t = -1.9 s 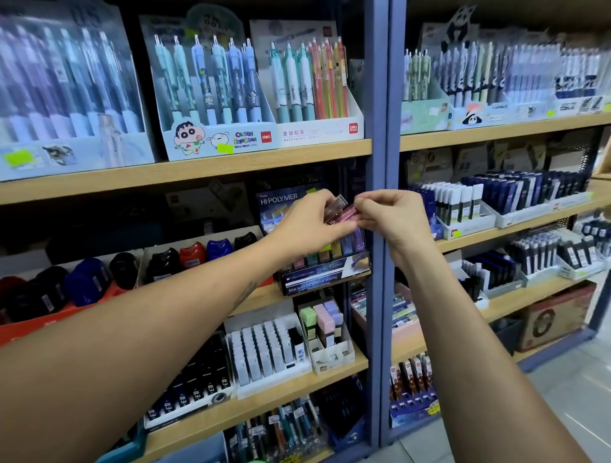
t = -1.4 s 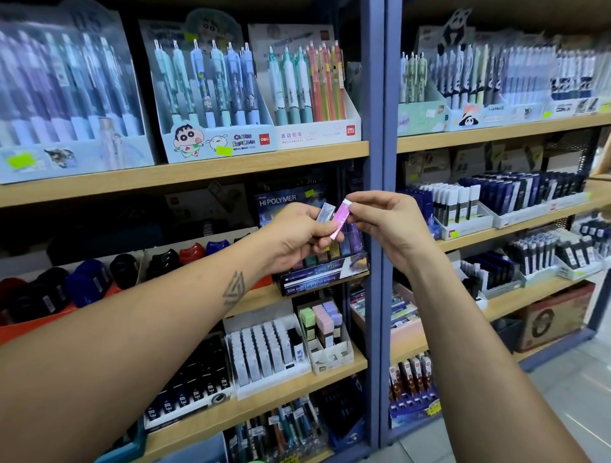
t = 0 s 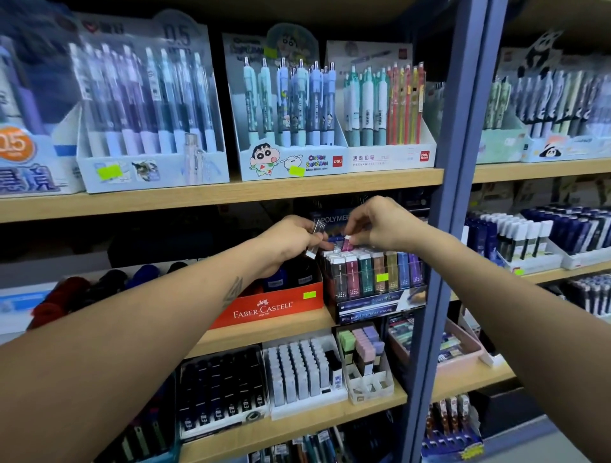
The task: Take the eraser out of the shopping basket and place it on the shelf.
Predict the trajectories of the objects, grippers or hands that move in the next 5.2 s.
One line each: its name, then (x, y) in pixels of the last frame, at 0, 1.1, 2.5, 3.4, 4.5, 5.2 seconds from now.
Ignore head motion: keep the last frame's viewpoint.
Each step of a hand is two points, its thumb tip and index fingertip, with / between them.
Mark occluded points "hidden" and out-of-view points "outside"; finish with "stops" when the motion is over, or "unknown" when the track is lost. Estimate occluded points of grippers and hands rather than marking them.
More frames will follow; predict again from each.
gray pencil lead case: (315, 238) (346, 230) (326, 255) hidden hidden hidden
left hand: (318, 238)/(319, 237) (302, 253)/(328, 251) (290, 251)/(324, 249) (193, 345)/(222, 328) outside outside
right hand: (349, 244)/(346, 238) (351, 220)/(350, 214) (331, 250)/(325, 250) (256, 285)/(261, 267) outside outside

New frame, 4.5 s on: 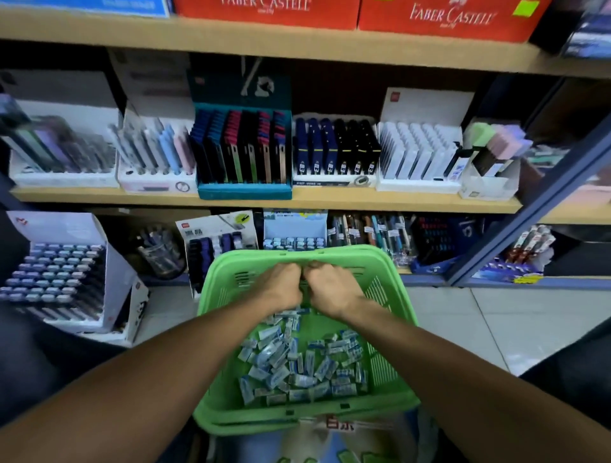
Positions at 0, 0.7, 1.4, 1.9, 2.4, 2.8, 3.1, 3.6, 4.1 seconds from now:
handful of blue and white erasers: (284, 346) (284, 346) (294, 345) (295, 339) (289, 332) (288, 331) (288, 323) (291, 323) (298, 308)
left hand: (290, 293)/(298, 287) (262, 341)/(261, 318) (275, 387)/(275, 328) (293, 360)/(279, 325) (288, 348)/(286, 324) (290, 346)/(282, 323) (296, 340)/(294, 324) (304, 340)/(297, 320) (306, 320)/(302, 303)
right hand: (318, 287)/(310, 278) (326, 349)/(315, 321) (326, 376)/(322, 329) (317, 367)/(307, 335) (305, 348)/(299, 328) (304, 357)/(293, 332) (296, 358)/(285, 337) (300, 352)/(295, 329) (306, 334)/(302, 308)

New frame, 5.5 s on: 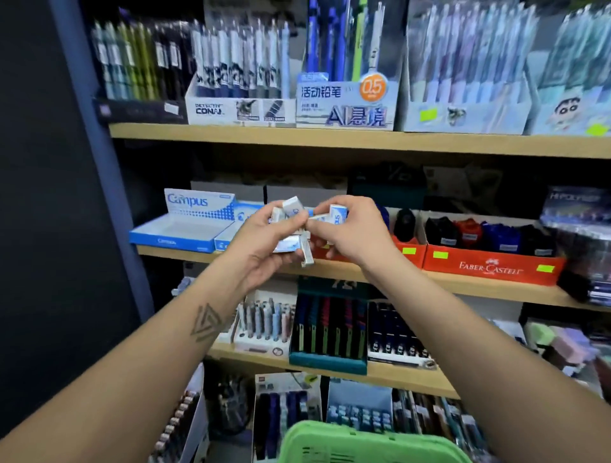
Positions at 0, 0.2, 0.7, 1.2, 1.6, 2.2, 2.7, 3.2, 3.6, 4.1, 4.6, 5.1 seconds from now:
handful of blue and white erasers: (289, 232) (257, 214) (190, 203) (161, 205) (140, 209) (125, 213) (125, 216) (146, 231) (146, 232) (121, 230) (128, 229) (140, 225)
white Campus eraser: hidden hidden (241, 200) (220, 205) (197, 211) hidden hidden hidden hidden hidden hidden hidden
white Campus eraser: (338, 215) (305, 196) (250, 178) (231, 183) (208, 186) (196, 220) (192, 214) (187, 208) (182, 207) (172, 217) hidden hidden
blue and white Pilot eraser: hidden hidden (209, 195) (180, 196) (160, 200) (143, 204) (143, 209) (162, 225) (162, 226) (139, 226) (145, 226) (158, 219)
white Campus eraser: (293, 208) (260, 191) (179, 185) (148, 187) (128, 192) (110, 196) (113, 200) (135, 217) (134, 218) (109, 216) (116, 216) (129, 210)
blue and white Pilot eraser: hidden hidden hidden hidden hidden hidden hidden (168, 249) (168, 249) (147, 248) (152, 248) (164, 243)
left hand: (307, 215)/(301, 209) (272, 200)/(266, 192) (199, 193)/(191, 191) (167, 193)/(160, 192) (149, 199)/(140, 197) (131, 201)/(122, 199) (134, 207)/(123, 203) (156, 224)/(145, 219) (154, 225)/(143, 220) (132, 222)/(121, 219) (138, 224)/(125, 220) (151, 218)/(140, 213)
right hand: (305, 222)/(313, 216) (274, 204)/(282, 203) (225, 195)/(227, 188) (208, 200)/(210, 194) (190, 201)/(192, 196) (192, 235)/(194, 225) (178, 224)/(186, 214) (180, 203)/(180, 198) (189, 204)/(186, 194) (179, 216)/(184, 209) (180, 226)/(189, 218) (181, 211)/(180, 211)

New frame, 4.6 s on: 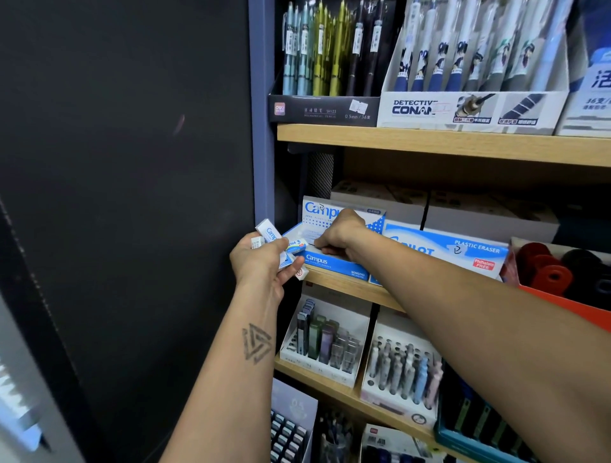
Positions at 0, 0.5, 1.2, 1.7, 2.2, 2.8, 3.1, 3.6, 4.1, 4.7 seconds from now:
handful of blue and white erasers: (279, 248) (293, 245) (317, 245) (368, 253) (372, 254) (362, 255) (364, 256) (367, 259) (303, 257) (293, 259)
blue and white Pilot eraser: (297, 246) (313, 240) (358, 229) (416, 256) (417, 272) (396, 259) hidden hidden hidden hidden
white Campus eraser: (269, 232) (284, 227) (311, 223) (369, 230) (375, 230) (365, 236) (367, 235) (384, 232) (359, 231) hidden
blue and white Pilot eraser: (302, 273) (316, 269) (340, 268) (385, 282) (388, 283) (377, 287) (379, 289) (385, 286) (324, 278) (311, 280)
left hand: (290, 243)/(278, 237) (305, 238)/(294, 231) (334, 234)/(326, 230) (388, 245)/(377, 236) (392, 247)/(383, 240) (382, 252)/(370, 242) (384, 251)/(373, 243) (387, 250)/(380, 240) (316, 245)/(309, 238) (303, 248)/(296, 241)
right hand: (317, 244)/(327, 236) (325, 229)/(323, 228) (363, 241)/(358, 225) (424, 261)/(410, 251) (424, 272)/(400, 265) (401, 261)/(399, 256) (402, 257)/(401, 259) (386, 235)/(384, 227) (367, 237)/(368, 230) (317, 245)/(321, 233)

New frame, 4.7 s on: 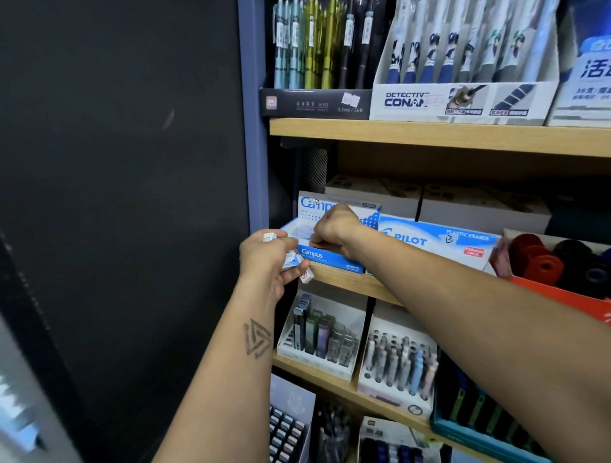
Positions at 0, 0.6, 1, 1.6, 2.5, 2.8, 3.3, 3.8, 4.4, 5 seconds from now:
handful of blue and white erasers: (287, 255) (298, 237) (321, 231) (368, 238) (363, 252) (363, 245) (362, 249) (352, 244) (353, 248) (352, 250)
blue and white Pilot eraser: (305, 275) (325, 258) (366, 238) (386, 223) hidden hidden hidden hidden hidden hidden
blue and white Pilot eraser: hidden hidden hidden hidden hidden hidden (376, 234) (389, 246) (398, 257) hidden
left hand: (297, 243)/(290, 236) (309, 216)/(305, 216) (336, 213)/(329, 210) (390, 226)/(379, 221) (388, 248)/(377, 242) (387, 220)/(376, 233) (366, 214)/(376, 235) (364, 233)/(362, 231) (366, 241)/(364, 235) (362, 234)/(351, 230)
right hand: (311, 241)/(316, 229) (319, 239)/(319, 233) (367, 236)/(363, 224) (393, 239)/(390, 230) (400, 259)/(398, 255) (386, 245)/(374, 228) (389, 245)/(385, 231) (399, 252)/(402, 242) (406, 256)/(387, 248) (394, 262)/(393, 259)

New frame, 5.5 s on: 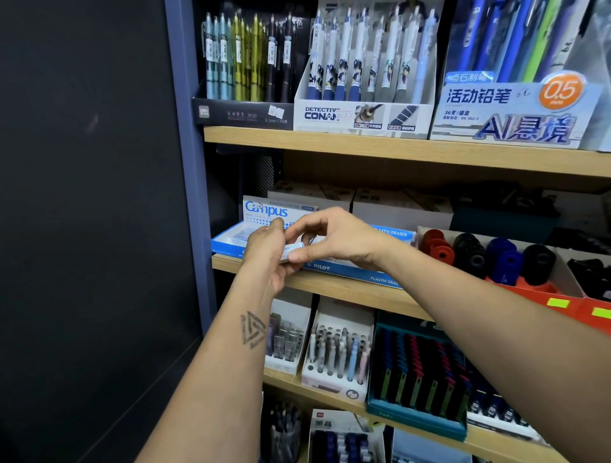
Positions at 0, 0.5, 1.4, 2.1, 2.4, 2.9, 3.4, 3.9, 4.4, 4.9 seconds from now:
handful of blue and white erasers: (286, 250) (231, 238) (224, 243) (266, 249) (277, 247) (298, 224) (282, 227) (294, 244) (292, 247) (238, 232)
white Campus eraser: (292, 249) (283, 226) hidden hidden hidden hidden hidden hidden hidden hidden
blue and white Pilot eraser: hidden hidden (224, 241) (269, 223) (299, 226) (328, 221) (336, 238) hidden hidden hidden
white Campus eraser: hidden hidden hidden hidden hidden hidden hidden (296, 243) (302, 235) (274, 235)
left hand: (279, 221)/(292, 229) (234, 222)/(242, 227) (238, 260)/(241, 241) (280, 248)/(274, 233) (291, 226)/(290, 228) (324, 232)/(312, 218) (302, 236)/(296, 223) (300, 235)/(303, 224) (301, 245)/(307, 226) (261, 241)/(261, 236)
right hand: (294, 255)/(289, 242) (288, 233)/(292, 227) (244, 242)/(245, 243) (280, 231)/(275, 215) (311, 238)/(308, 221) (331, 233)/(328, 215) (339, 238)/(337, 233) (325, 256)/(327, 252) (311, 228)/(312, 231) (281, 238)/(281, 228)

